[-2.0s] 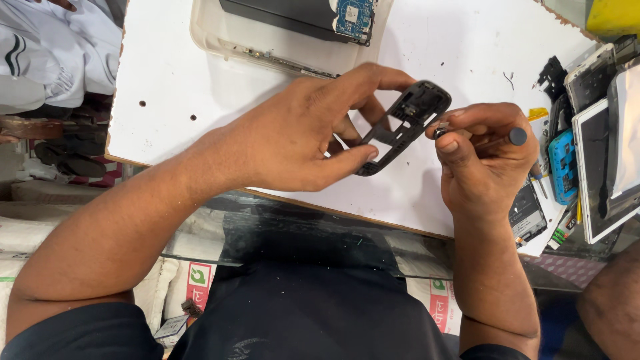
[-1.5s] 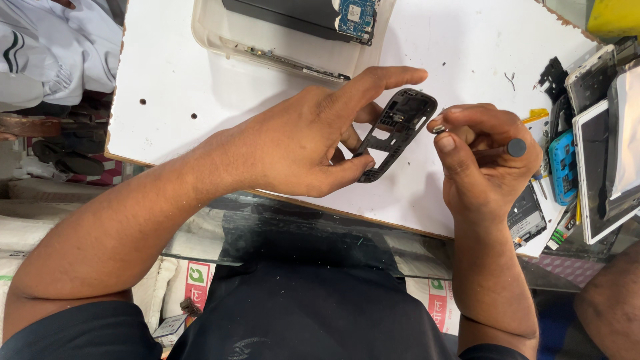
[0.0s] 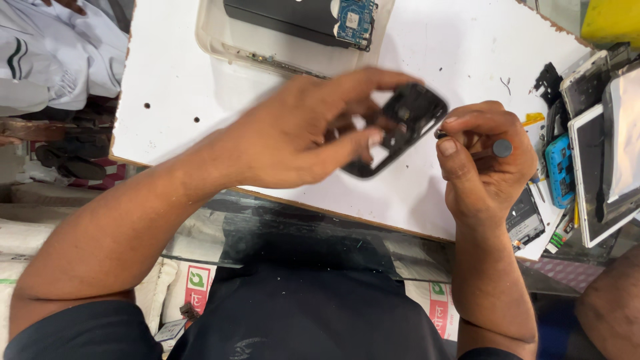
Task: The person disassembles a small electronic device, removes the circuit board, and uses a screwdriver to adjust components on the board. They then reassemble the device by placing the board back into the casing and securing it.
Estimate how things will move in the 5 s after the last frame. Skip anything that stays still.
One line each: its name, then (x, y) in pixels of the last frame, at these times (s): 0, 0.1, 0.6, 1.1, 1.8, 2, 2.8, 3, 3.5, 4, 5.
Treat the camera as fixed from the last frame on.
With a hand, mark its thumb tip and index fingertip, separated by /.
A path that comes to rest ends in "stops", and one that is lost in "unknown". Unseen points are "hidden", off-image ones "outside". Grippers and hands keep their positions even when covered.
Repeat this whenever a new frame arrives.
black plastic phone casing: (396, 130) (382, 59) (319, 50) (262, 42) stops
blue-green phone circuit board with screen: hidden hidden hidden hidden (367, 55) (381, 84) (332, 131) (346, 135) (414, 139) (418, 122) (407, 130)
copper precision screwdriver: (486, 152) (488, 153) (477, 149) (474, 148) (470, 147) (462, 150) (473, 150) (476, 150) (484, 150) (486, 145) (475, 149)
small black and silver phone speaker: (441, 134) (443, 136) (432, 133) (427, 134) (425, 135) (423, 138) (428, 135) (429, 135) (432, 133) (430, 124) (420, 122)
left hand: (367, 133)/(407, 73) (344, 85)/(388, 30) (281, 49)/(302, 46) (310, 87)/(296, 77) (329, 58)/(334, 36) (360, 78)/(364, 50) (316, 94)/(382, 133) (328, 90)/(402, 121) (413, 148)/(441, 93) (401, 135)/(428, 61) (412, 118)/(421, 97)
right hand: (445, 138)/(455, 132) (445, 139)/(455, 134) (436, 139)/(448, 133) (432, 139)/(443, 135) (429, 142)/(438, 133) (425, 140)/(432, 128) (482, 352)/(506, 350) (465, 216)/(474, 212) (435, 138)/(456, 123) (435, 128)/(449, 115) (423, 131)/(436, 116)

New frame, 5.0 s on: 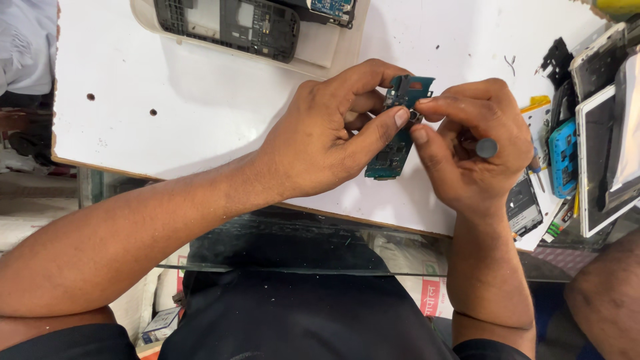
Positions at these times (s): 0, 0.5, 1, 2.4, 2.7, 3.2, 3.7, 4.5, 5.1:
blue-green phone circuit board with screen: (398, 128) (378, 120) hidden (369, 128) (367, 135) (369, 134) (368, 129) (362, 114) (358, 111)
copper precision screwdriver: (475, 146) (497, 139) (481, 144) (404, 176) (402, 180) (399, 168) (401, 193) (359, 204) (359, 204)
small black and silver phone speaker: (413, 116) hidden hidden (280, 41) stops
tiny gray strip: hidden (427, 103) (427, 103) (427, 103) (427, 103) (427, 103) (427, 103) (408, 162) (395, 201)
left hand: (403, 114)/(414, 88) (370, 122)/(387, 95) (251, 26)/outside (341, 159)/(342, 121) (343, 159)/(344, 123) (344, 158)/(345, 125) (342, 156)/(344, 119) (341, 144)/(339, 102) (335, 145)/(329, 100)
right hand: (417, 126)/(432, 109) (579, 124)/(482, 111) (588, 145)/(463, 123) (388, 155)/(387, 146) (385, 161)/(385, 152) (387, 156)/(387, 148) (383, 179)/(374, 169) (417, 173)/(417, 170) (404, 214)/(403, 195)

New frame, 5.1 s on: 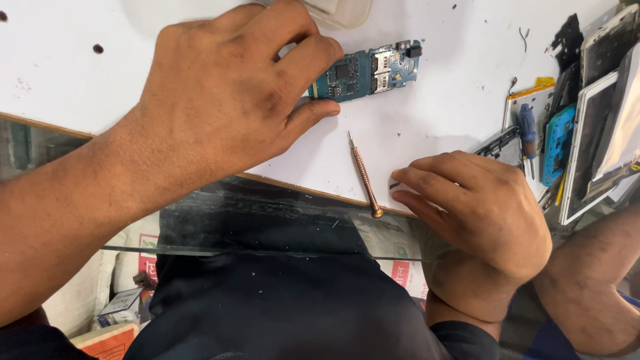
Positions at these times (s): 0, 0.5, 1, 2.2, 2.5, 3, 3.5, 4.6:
blue-green phone circuit board with screen: (364, 73) (368, 74) (363, 83) (370, 87) (392, 82) (408, 69) (403, 74) (421, 66)
left hand: (332, 114)/(330, 55) (333, 116)/(336, 55) (330, 123)/(332, 65) (345, 95)/(346, 60) (376, 90)/(391, 57) (382, 86)/(390, 51) (381, 89)/(383, 59) (383, 86)/(375, 63)
right hand: (400, 198)/(402, 177) (395, 188)/(404, 180) (380, 183)/(390, 177) (450, 112)/(445, 114) (415, 86)/(417, 79) (424, 73)/(428, 68) (421, 83)/(419, 75) (421, 85)/(420, 78)

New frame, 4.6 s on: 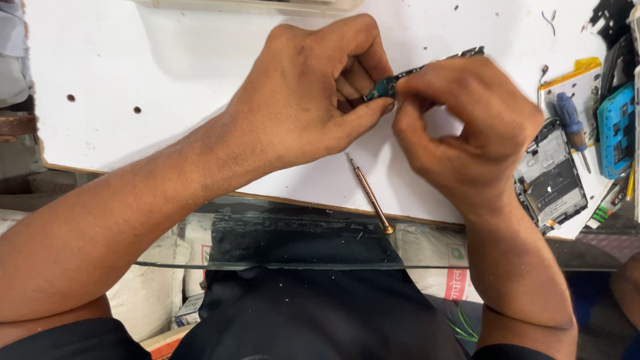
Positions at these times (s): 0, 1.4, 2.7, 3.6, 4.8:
blue-green phone circuit board with screen: (420, 73) (407, 67) (405, 66) (400, 71) (388, 19)
tiny gray strip: hidden hidden hidden (447, 52) (436, 92)
left hand: (386, 97)/(375, 77) (372, 82)/(377, 52) (370, 82)/(375, 49) (374, 88)/(376, 58) (308, 47)/(294, 40)
right hand: (427, 91)/(423, 84) (463, 69)/(461, 67) (481, 67)/(470, 61) (469, 69)/(462, 60) (409, 154)/(415, 134)

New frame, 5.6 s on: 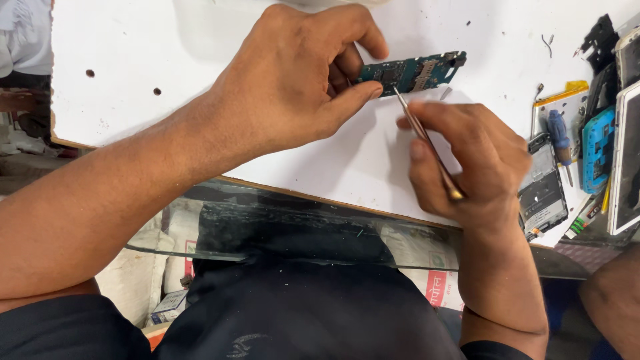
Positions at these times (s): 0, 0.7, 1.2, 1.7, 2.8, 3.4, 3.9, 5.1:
blue-green phone circuit board with screen: (410, 74) (410, 62) (408, 57) (403, 56) (407, 52) (401, 43) (408, 58) (398, 72)
copper precision screwdriver: (426, 143) (417, 118) (408, 119) (430, 110) (403, 124) (404, 124) (463, 115) (459, 124)
left hand: (371, 89)/(367, 58) (370, 78)/(348, 67) (367, 79)/(345, 68) (369, 78)/(347, 67) (371, 54)/(369, 42) (357, 54)/(351, 48) (365, 67)/(361, 53) (361, 71)/(356, 65)
right hand: (416, 127)/(417, 111) (408, 108)/(404, 83) (406, 109)/(405, 82) (431, 96)/(427, 69) (400, 116)/(392, 98) (394, 109)/(385, 89) (445, 102)/(443, 80) (444, 108)/(442, 85)

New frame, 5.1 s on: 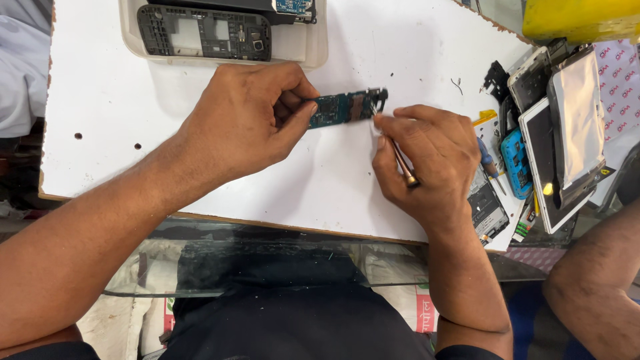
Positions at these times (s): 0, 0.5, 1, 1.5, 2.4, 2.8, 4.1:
copper precision screwdriver: (394, 147) (395, 139) (387, 140) (358, 144) (357, 152) (361, 142) (349, 147)
right hand: (385, 134)/(379, 116) (389, 130)/(382, 114) (378, 133)/(372, 114) (356, 137)/(349, 114) (353, 142)/(343, 125) (352, 138)/(341, 116) (345, 138)/(335, 120)

